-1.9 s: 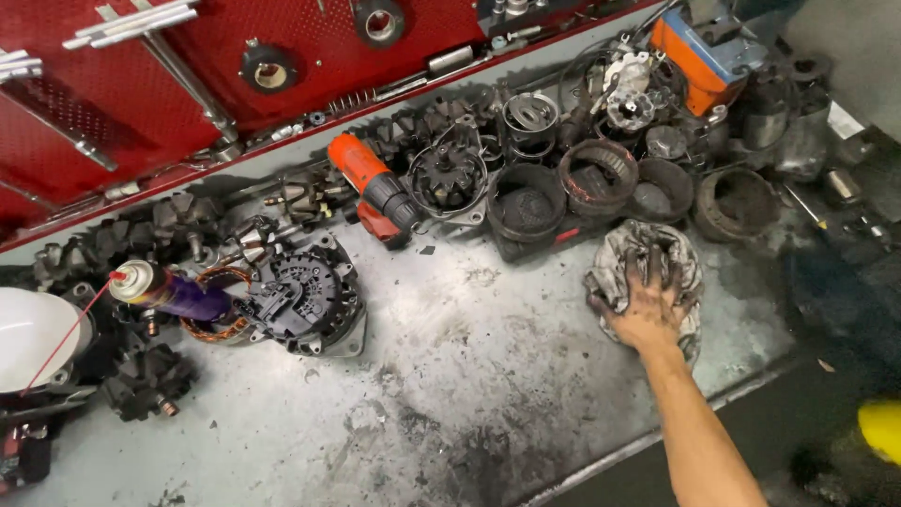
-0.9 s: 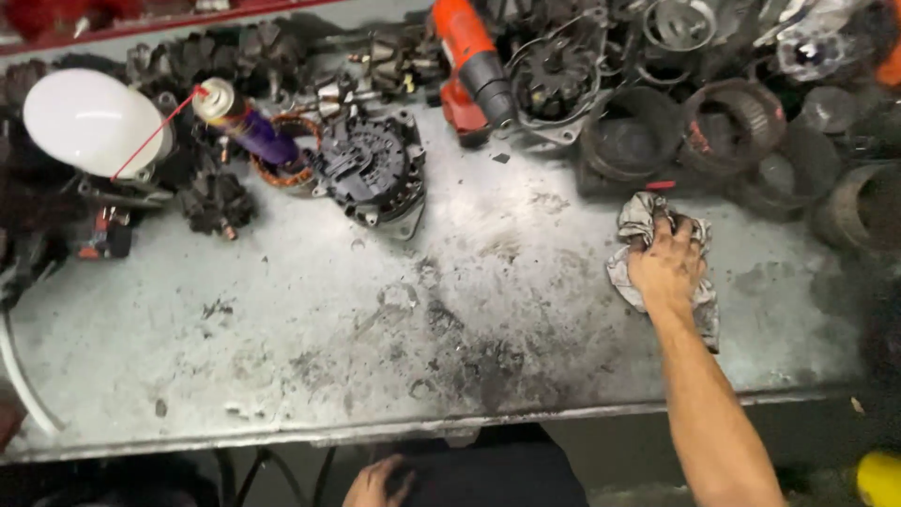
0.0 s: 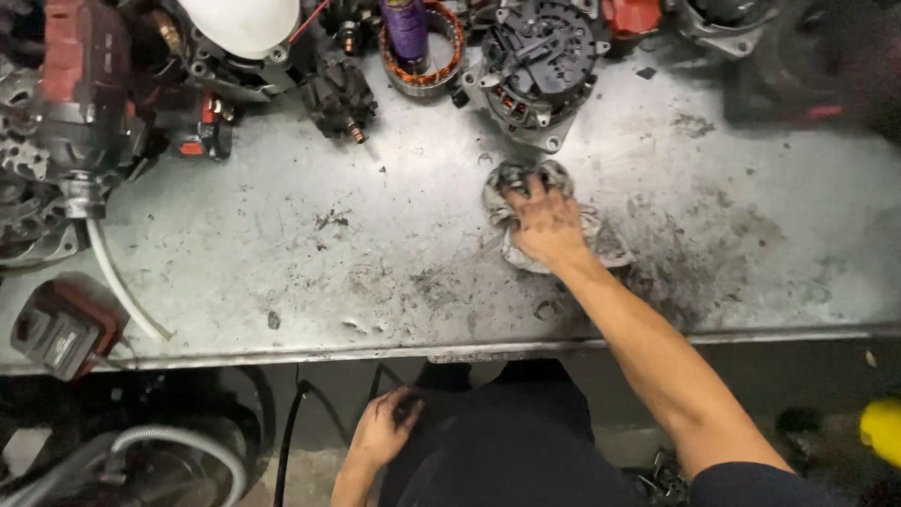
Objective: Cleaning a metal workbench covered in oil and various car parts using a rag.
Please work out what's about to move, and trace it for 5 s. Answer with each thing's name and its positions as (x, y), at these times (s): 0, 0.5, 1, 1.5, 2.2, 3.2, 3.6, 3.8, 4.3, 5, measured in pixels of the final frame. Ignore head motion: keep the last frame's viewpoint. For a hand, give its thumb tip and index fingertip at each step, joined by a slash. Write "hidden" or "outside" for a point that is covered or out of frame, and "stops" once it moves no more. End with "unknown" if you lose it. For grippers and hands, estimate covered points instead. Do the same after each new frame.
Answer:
dirty grey rag: (542, 218) (765, 251) (564, 233) (763, 247) (802, 301) (608, 173) (593, 228) (677, 161) (548, 210) (332, 215)
left hand: (418, 408)/(414, 394) (398, 403)/(390, 385) (415, 404)/(415, 391) (411, 425)/(402, 408) (434, 426)/(433, 410) (394, 417)/(384, 404) (402, 399)/(396, 386) (376, 423)/(368, 412) (398, 414)/(389, 403) (337, 464)/(331, 454)
right hand: (531, 212)/(516, 184) (761, 238)/(777, 216) (556, 222)/(550, 187) (743, 242)/(765, 212) (808, 290)/(833, 275) (581, 165)/(592, 151) (582, 213)/(593, 195) (673, 144)/(689, 132) (527, 207)/(533, 180) (317, 229)/(295, 203)

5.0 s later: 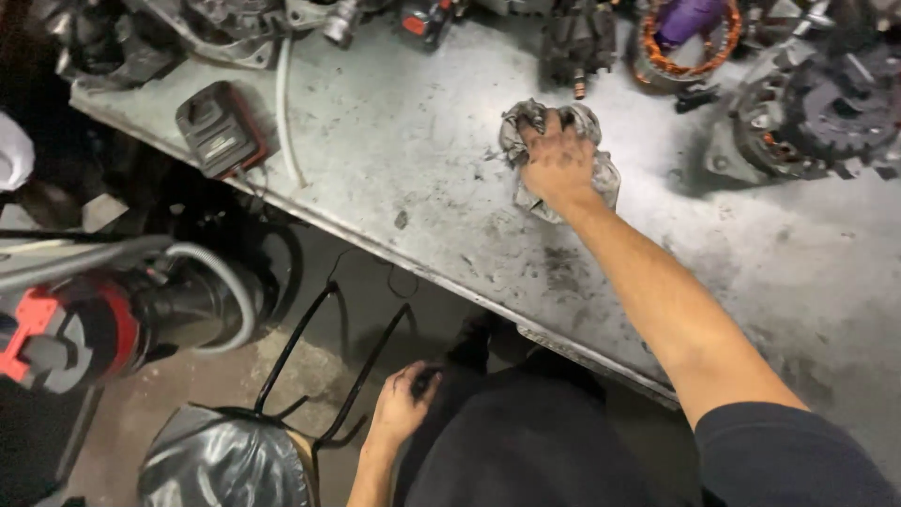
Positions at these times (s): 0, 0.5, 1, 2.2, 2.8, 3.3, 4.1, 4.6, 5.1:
dirty grey rag: (556, 158) (465, 147) (372, 71) (356, 92) (519, 171) (445, 156) (604, 277) (619, 250) (533, 194)
left hand: (437, 381)/(431, 369) (407, 385)/(403, 374) (366, 396)/(363, 389) (355, 197)/(364, 117) (530, 209)/(548, 168) (451, 169)/(462, 132) (606, 308)/(621, 270) (608, 251)/(626, 225) (534, 215)/(543, 185)
right hand: (537, 163)/(526, 130) (452, 150)/(428, 144) (364, 90)/(318, 84) (526, 233)/(508, 204) (678, 474)/(682, 444) outside/(713, 500) outside unknown

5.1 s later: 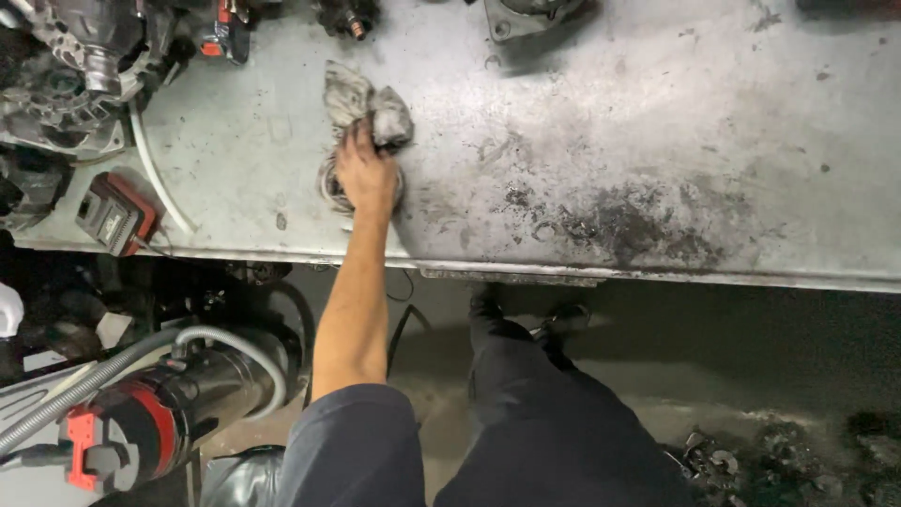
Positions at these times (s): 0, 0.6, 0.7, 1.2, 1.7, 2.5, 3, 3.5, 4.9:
dirty grey rag: (363, 134) (534, 159) (540, 174) (715, 202) (890, 229) outside (619, 114) (785, 195) (807, 209)
left hand: (380, 152)/(363, 122) (499, 165)/(508, 139) (513, 172)/(522, 147) (620, 166)/(684, 179) (467, 299)/(490, 293) (444, 295)/(451, 297) (412, 316)/(419, 317) (451, 292)/(456, 292) (451, 364)/(457, 363)
right hand: (837, 504)/(856, 469) (621, 202)/(643, 165) (619, 137)/(620, 118) (716, 224)/(748, 176) (874, 227)/outside outside (582, 106)/(582, 87) (811, 161)/(826, 150) (767, 209)/(831, 171)

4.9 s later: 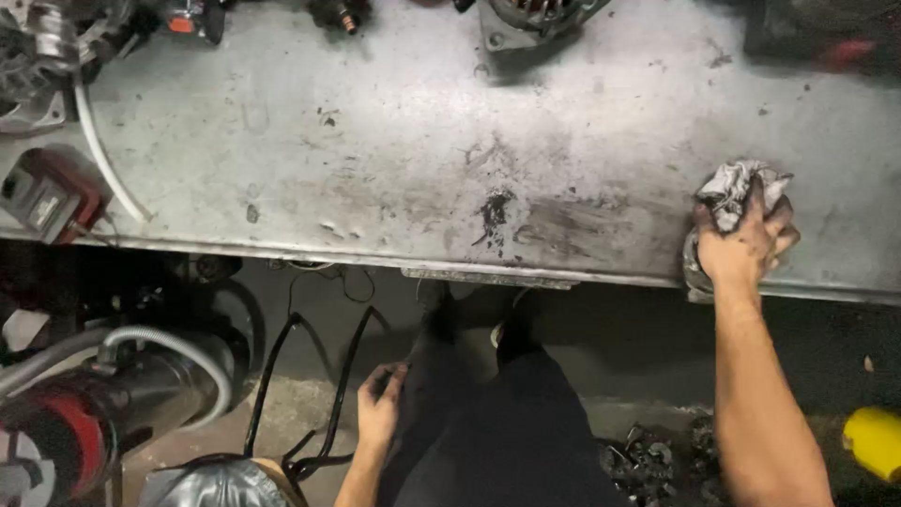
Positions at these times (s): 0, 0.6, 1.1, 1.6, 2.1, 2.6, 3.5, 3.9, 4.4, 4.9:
dirty grey rag: (735, 214) (527, 197) (449, 178) (614, 224) (408, 202) (374, 173) (293, 229) (291, 269) (533, 253) (437, 234)
left hand: (400, 371)/(407, 369) (286, 361)/(295, 358) (302, 354)/(312, 352) (289, 377)/(299, 377) (244, 376)/(254, 375) (288, 329)/(295, 330) (324, 260)/(353, 266) (326, 255)/(358, 265) (340, 259)/(370, 274) (340, 248)/(369, 267)
right hand: (701, 213)/(755, 180) (513, 184)/(528, 163) (458, 174)/(464, 151) (619, 209)/(631, 194) (404, 192)/(403, 164) (382, 161)/(390, 150) (278, 240)/(263, 226) (278, 275)/(265, 266) (543, 250)/(562, 235) (429, 221)/(424, 203)

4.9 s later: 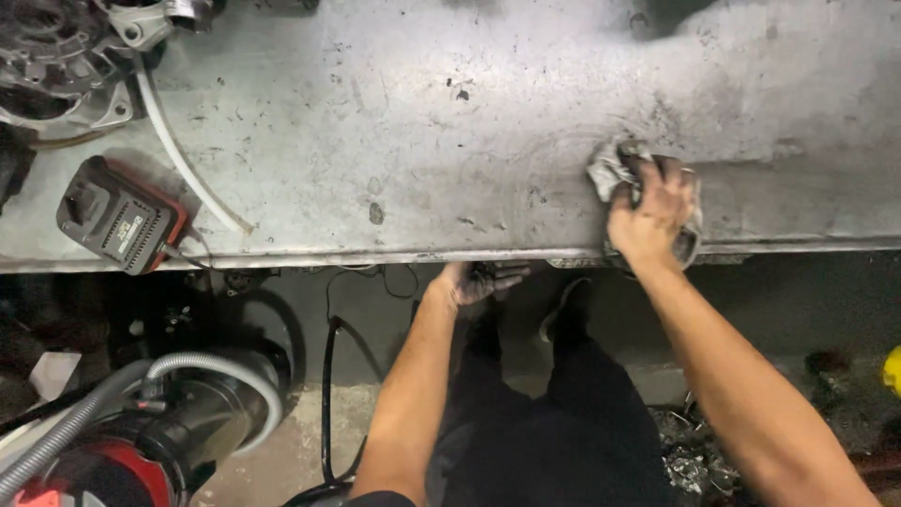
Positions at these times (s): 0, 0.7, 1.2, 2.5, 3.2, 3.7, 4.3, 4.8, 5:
dirty grey rag: (642, 200) (602, 321) outside outside outside (794, 494) outside outside outside
left hand: (482, 232)/(515, 249) (474, 279)/(491, 290) (697, 445)/(695, 455) outside outside (730, 439)/(723, 442) (664, 409)/(675, 396) (844, 277)/(838, 269) outside
right hand: (625, 187)/(628, 166) (607, 312)/(611, 299) outside outside outside (747, 494)/outside outside outside outside

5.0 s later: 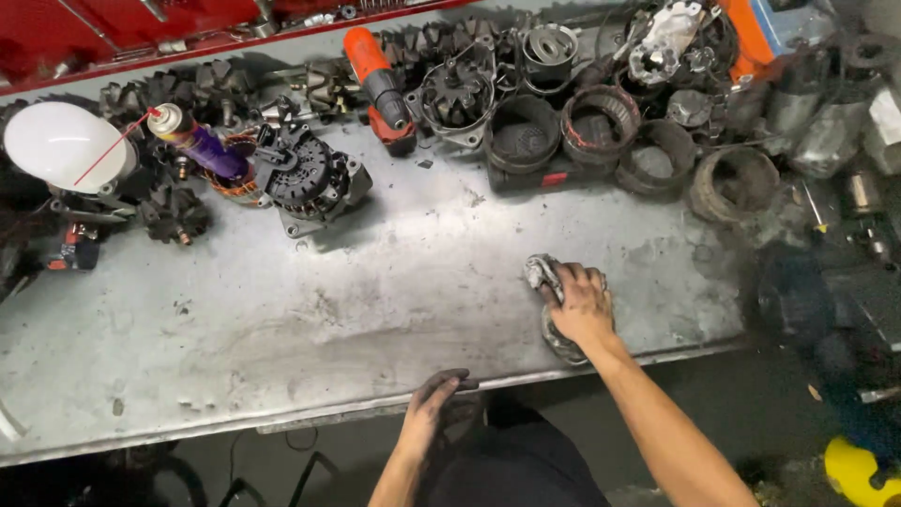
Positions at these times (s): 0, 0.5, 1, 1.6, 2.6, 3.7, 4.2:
dirty grey rag: (560, 306) (566, 302) (561, 302) (575, 306) (375, 299) (380, 331) (232, 314)
left hand: (452, 383)/(467, 374) (491, 339)/(503, 334) (526, 345)/(535, 341) (571, 351)/(559, 317) outside (231, 499)/(261, 489) outside
right hand: (547, 292)/(556, 266) (542, 300)/(556, 263) (543, 307)/(563, 259) (618, 282)/(637, 233) (359, 323)/(362, 283) (368, 349)/(372, 311) (226, 335)/(225, 300)

